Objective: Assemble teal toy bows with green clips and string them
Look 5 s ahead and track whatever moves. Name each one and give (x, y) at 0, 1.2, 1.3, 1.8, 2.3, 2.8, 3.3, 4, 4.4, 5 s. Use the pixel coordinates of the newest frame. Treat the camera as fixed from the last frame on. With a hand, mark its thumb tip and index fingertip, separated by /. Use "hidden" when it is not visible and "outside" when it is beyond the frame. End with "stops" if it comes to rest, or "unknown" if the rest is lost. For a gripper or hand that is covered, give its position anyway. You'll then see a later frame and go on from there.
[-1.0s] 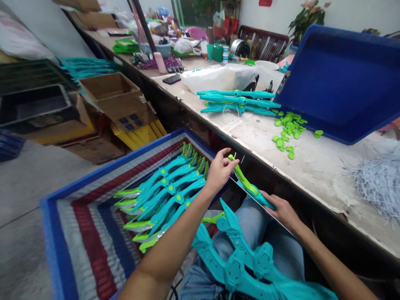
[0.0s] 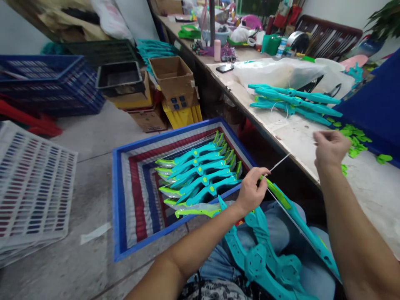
teal toy bow with green tips: (306, 232) (324, 247) (322, 245) (324, 250) (324, 248) (318, 219) (197, 175) (204, 180) (208, 186) (208, 186)
teal toy bow with green tips: (288, 271) (288, 271) (288, 271) (288, 271) (288, 271) (288, 271) (288, 271) (284, 273) (325, 252) (342, 259)
white bow string: (300, 229) (285, 166) (287, 165) (326, 264) (333, 270) (325, 213) (187, 158) (199, 179) hidden hidden
left hand: (265, 177)/(272, 175) (263, 164)/(258, 167) (263, 167)/(261, 168) (268, 171)/(264, 173) (270, 166)/(273, 169) (312, 219)/(325, 205) (194, 174)/(191, 171) (213, 176)/(210, 173) (274, 209)/(268, 206) (290, 203)/(277, 197)
right hand: (306, 133)/(305, 138) (262, 168)/(258, 162) (263, 167)/(258, 165) (269, 170)/(264, 171) (287, 189)/(285, 184) (319, 225)/(313, 210) (297, 239)/(292, 231) (291, 276)/(282, 252) (327, 248)/(320, 231) (311, 194)/(301, 206)

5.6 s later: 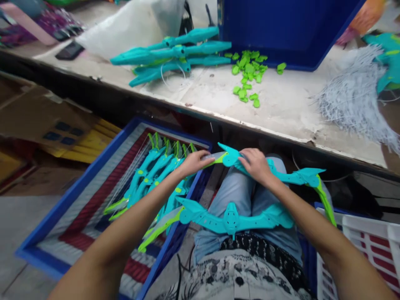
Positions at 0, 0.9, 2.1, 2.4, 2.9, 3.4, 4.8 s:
teal toy bow with green tips: (270, 172) (261, 188) (274, 183) (271, 183) (262, 175) (263, 173) (264, 172)
left hand: (217, 157)/(213, 156) (334, 196)/(309, 195) (218, 184)/(209, 160) (219, 176)/(212, 166) (212, 171)/(205, 166) (196, 170)/(192, 166) (210, 192)/(206, 187)
right hand: (242, 158)/(240, 155) (322, 208)/(325, 195) (320, 198)/(320, 192) (329, 201)/(330, 185) (324, 194)/(320, 179) (314, 204)/(315, 195) (319, 172)/(312, 168)

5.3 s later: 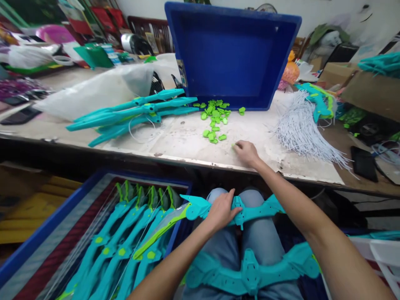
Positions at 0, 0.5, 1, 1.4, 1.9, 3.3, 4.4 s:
teal toy bow with green tips: (237, 212) (242, 212) (244, 211) (248, 208) (247, 208) (245, 215) (244, 217)
small green clip: (234, 147) (259, 156) (261, 160) (252, 216) (248, 218) hidden hidden
small green clip: hidden hidden hidden hidden hidden (247, 157) (245, 218)
left hand: (240, 208)/(235, 190) (247, 204)/(243, 195) (238, 222)/(244, 207) (249, 208)/(244, 206) (251, 215)/(243, 207) (246, 215)/(241, 196) (251, 213)/(247, 209)
right hand: (236, 146)/(234, 149) (258, 151)/(255, 147) (259, 163)/(255, 156) (255, 223)/(248, 215) (248, 219)/(247, 208) (251, 153)/(251, 155) (243, 221)/(243, 206)

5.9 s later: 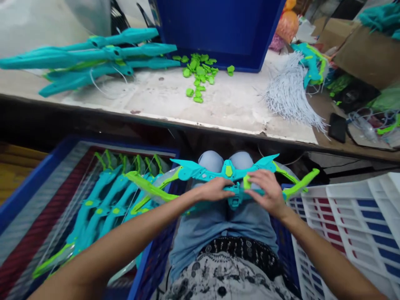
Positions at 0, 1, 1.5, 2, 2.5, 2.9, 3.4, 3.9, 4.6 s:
teal toy bow with green tips: (236, 193) (235, 202) (237, 206) (230, 207) (230, 207) (231, 207) (232, 207) (231, 206) (223, 204)
small green clip: (247, 182) (234, 212) hidden hidden hidden hidden hidden hidden hidden
small green clip: hidden hidden (198, 98) (198, 98) (232, 119) (238, 121) (233, 209) (231, 209) (223, 202)
left hand: (236, 196)/(236, 193) (238, 206)/(233, 199) (236, 216)/(235, 205) (229, 219)/(236, 197) (227, 206)/(229, 190) (230, 203)/(232, 197) (232, 199)/(231, 202) (235, 205)/(232, 203) (227, 200)/(227, 194)
right hand: (245, 188)/(243, 180) (231, 215)/(233, 192) (237, 215)/(238, 204) (205, 111)/(203, 107) (226, 112)/(225, 115) (238, 120)/(232, 119) (234, 215)/(227, 209) (231, 213)/(229, 207) (237, 190)/(235, 179)

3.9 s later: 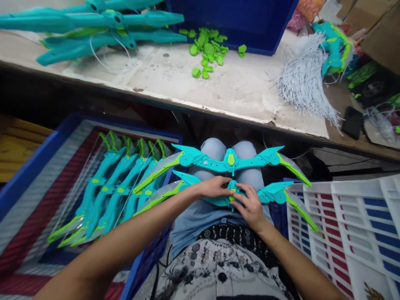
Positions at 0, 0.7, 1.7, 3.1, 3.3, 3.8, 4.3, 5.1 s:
teal toy bow with green tips: (231, 162) (231, 162) (219, 157) (219, 162) stops
teal toy bow with green tips: (232, 194) (225, 192) (221, 191) stops
small green clip: (233, 197) (225, 190) stops
white bow string: hidden hidden (303, 141) (296, 153) (297, 156) (307, 162) (300, 171) (297, 175)
white bow string: hidden hidden (329, 122) (320, 160) (323, 161) (322, 167) (314, 171) (294, 165)
left hand: (237, 193)/(234, 191) (229, 188)/(229, 183) (225, 162)/(223, 151) (310, 181)/(302, 177) (308, 187)/(302, 183) (304, 205)/(301, 201) (297, 221)/(300, 219) (300, 214)/(298, 217)
right hand: (232, 201)/(230, 195) (240, 179)/(238, 168) (311, 125)/(315, 129) (311, 192)/(305, 190) (312, 187)/(303, 187) (319, 203)/(311, 205) (311, 222)/(304, 218) (304, 210)/(299, 204)

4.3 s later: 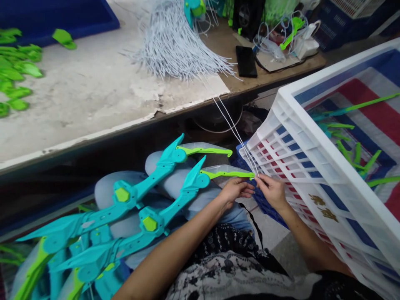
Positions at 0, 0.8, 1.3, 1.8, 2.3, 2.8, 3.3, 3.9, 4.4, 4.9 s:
teal toy bow with green tips: (124, 198) (124, 198) (124, 198) (124, 198) (124, 198) (124, 198) (123, 196) (127, 194) (146, 183) (142, 177)
teal toy bow with green tips: (151, 226) (151, 226) (149, 225) (145, 231) (156, 248) (148, 247) stops
white bow string: (236, 135) (237, 139) (197, 228) (230, 209) stops
white bow string: (238, 131) (221, 136) (219, 131) (219, 129) (203, 126) (196, 124) (201, 125) (130, 207) (98, 243) (61, 260)
right hand: (256, 178)/(252, 178) (250, 170)/(246, 167) (253, 173)/(250, 171) (254, 175)/(252, 175) (237, 151)/(235, 149) (230, 149)/(227, 148) (228, 155)/(224, 148) (233, 157)/(235, 140) (111, 219)/(85, 214) (113, 199)/(96, 195)

